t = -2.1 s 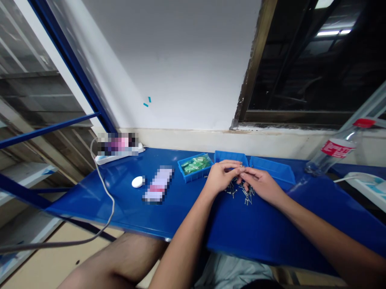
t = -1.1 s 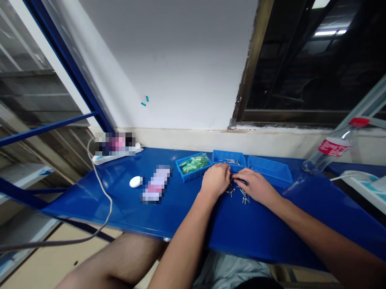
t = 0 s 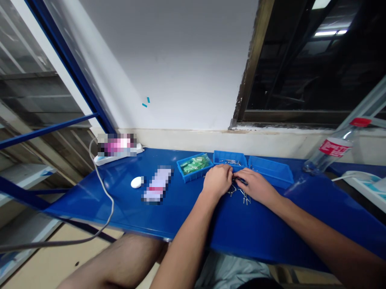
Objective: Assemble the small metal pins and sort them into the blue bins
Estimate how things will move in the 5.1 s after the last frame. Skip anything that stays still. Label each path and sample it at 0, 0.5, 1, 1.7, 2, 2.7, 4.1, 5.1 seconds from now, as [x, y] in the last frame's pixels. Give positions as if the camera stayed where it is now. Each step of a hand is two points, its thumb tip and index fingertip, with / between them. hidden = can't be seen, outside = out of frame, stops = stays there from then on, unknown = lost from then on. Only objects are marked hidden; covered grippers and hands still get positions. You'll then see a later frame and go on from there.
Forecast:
left hand: [231, 171]/[232, 175] [231, 174]/[237, 173] [238, 176]/[242, 164] [234, 173]/[240, 166] [236, 173]/[240, 165] [237, 176]/[240, 172] [234, 174]/[238, 164] [233, 178]/[238, 176]
right hand: [237, 180]/[231, 179] [241, 176]/[235, 174] [241, 172]/[241, 169] [240, 172]/[242, 171] [240, 177]/[241, 171] [240, 173]/[241, 171] [240, 173]/[242, 168] [240, 182]/[237, 181]

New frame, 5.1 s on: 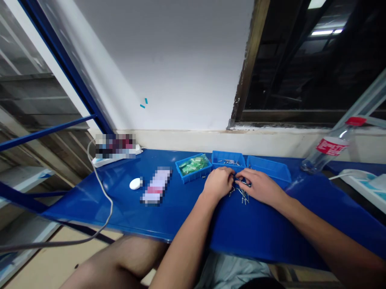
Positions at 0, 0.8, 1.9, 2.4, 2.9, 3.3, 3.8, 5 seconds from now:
left hand: [231, 177]/[237, 175] [234, 176]/[236, 170] [236, 172]/[236, 166] [238, 166]/[232, 159] [237, 170]/[231, 159] [236, 174]/[233, 161] [236, 178]/[236, 165] [234, 165]/[234, 162]
right hand: [239, 181]/[236, 180] [240, 174]/[238, 171] [240, 170]/[241, 169] [240, 171]/[236, 162] [237, 173]/[237, 171] [238, 171]/[238, 170] [241, 175]/[240, 176] [240, 168]/[238, 174]

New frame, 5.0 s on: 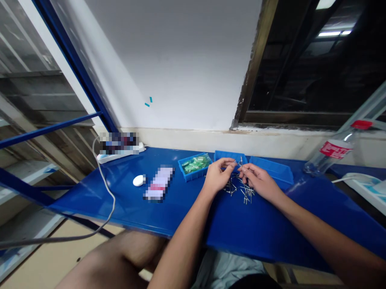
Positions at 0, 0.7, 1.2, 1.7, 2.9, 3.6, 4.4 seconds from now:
small metal pin: [237, 164] [229, 161] [230, 164] [236, 169] [240, 168] hidden hidden
left hand: [235, 165]/[236, 162] [227, 159]/[231, 160] [230, 162]/[233, 162] [237, 169]/[237, 167] [240, 170]/[241, 170] [223, 154]/[229, 161] [229, 158]/[233, 166]
right hand: [242, 169]/[240, 174] [235, 182]/[228, 181] [241, 174]/[236, 172] [239, 174]/[237, 174] [240, 172]/[239, 176] [229, 190]/[221, 190] [235, 182]/[232, 184]

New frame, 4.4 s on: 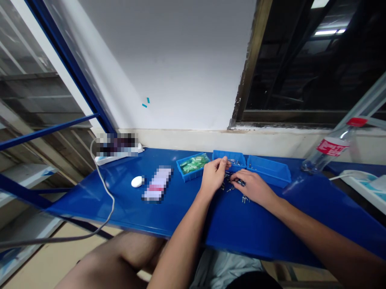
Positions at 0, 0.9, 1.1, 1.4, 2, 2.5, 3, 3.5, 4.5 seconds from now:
left hand: [227, 158]/[231, 166] [233, 165]/[235, 170] [234, 169]/[237, 173] [236, 173]/[239, 166] [234, 168]/[237, 162] [236, 168]/[235, 156] [234, 171]/[238, 168] [237, 170]/[234, 161] [224, 159]/[225, 157]
right hand: [233, 181]/[231, 183] [237, 174]/[234, 171] [237, 172]/[235, 169] [238, 168]/[240, 166] [239, 168]/[244, 162] [241, 169]/[239, 167] [240, 170]/[239, 168] [239, 171]/[241, 167] [244, 167]/[242, 167]

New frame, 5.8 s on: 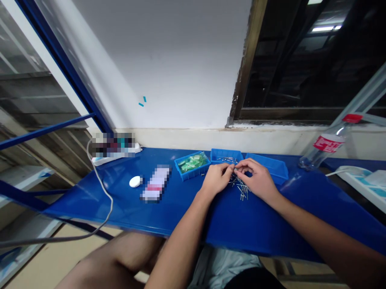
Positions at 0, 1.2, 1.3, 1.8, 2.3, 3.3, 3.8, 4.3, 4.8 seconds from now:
left hand: [234, 167]/[236, 174] [237, 170]/[235, 172] [237, 171]/[237, 174] [231, 175]/[234, 169] [233, 171]/[232, 159] [233, 172]/[231, 166] [231, 171]/[231, 161] [233, 170]/[232, 160] [237, 184]/[239, 178]
right hand: [236, 170]/[237, 169] [239, 172]/[236, 170] [239, 172]/[235, 171] [235, 171]/[234, 169] [237, 171]/[234, 167] [236, 169]/[236, 166] [235, 170]/[235, 163] [240, 169]/[236, 166] [246, 166]/[245, 162]

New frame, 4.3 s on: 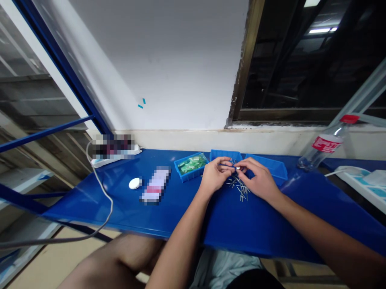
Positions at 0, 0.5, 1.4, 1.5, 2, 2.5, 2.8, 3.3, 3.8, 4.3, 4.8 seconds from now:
left hand: [232, 171]/[231, 161] [237, 185]/[239, 179] [227, 180]/[235, 178] [227, 178]/[234, 176] [230, 171]/[230, 167] [233, 171]/[236, 166] [239, 170]/[239, 171] [232, 174]/[236, 169] [230, 174]/[237, 171] [237, 170]/[238, 176] [231, 174]/[237, 170]
right hand: [239, 170]/[235, 167] [245, 167]/[244, 163] [236, 174]/[232, 171] [236, 173]/[232, 171] [237, 170]/[235, 170] stops

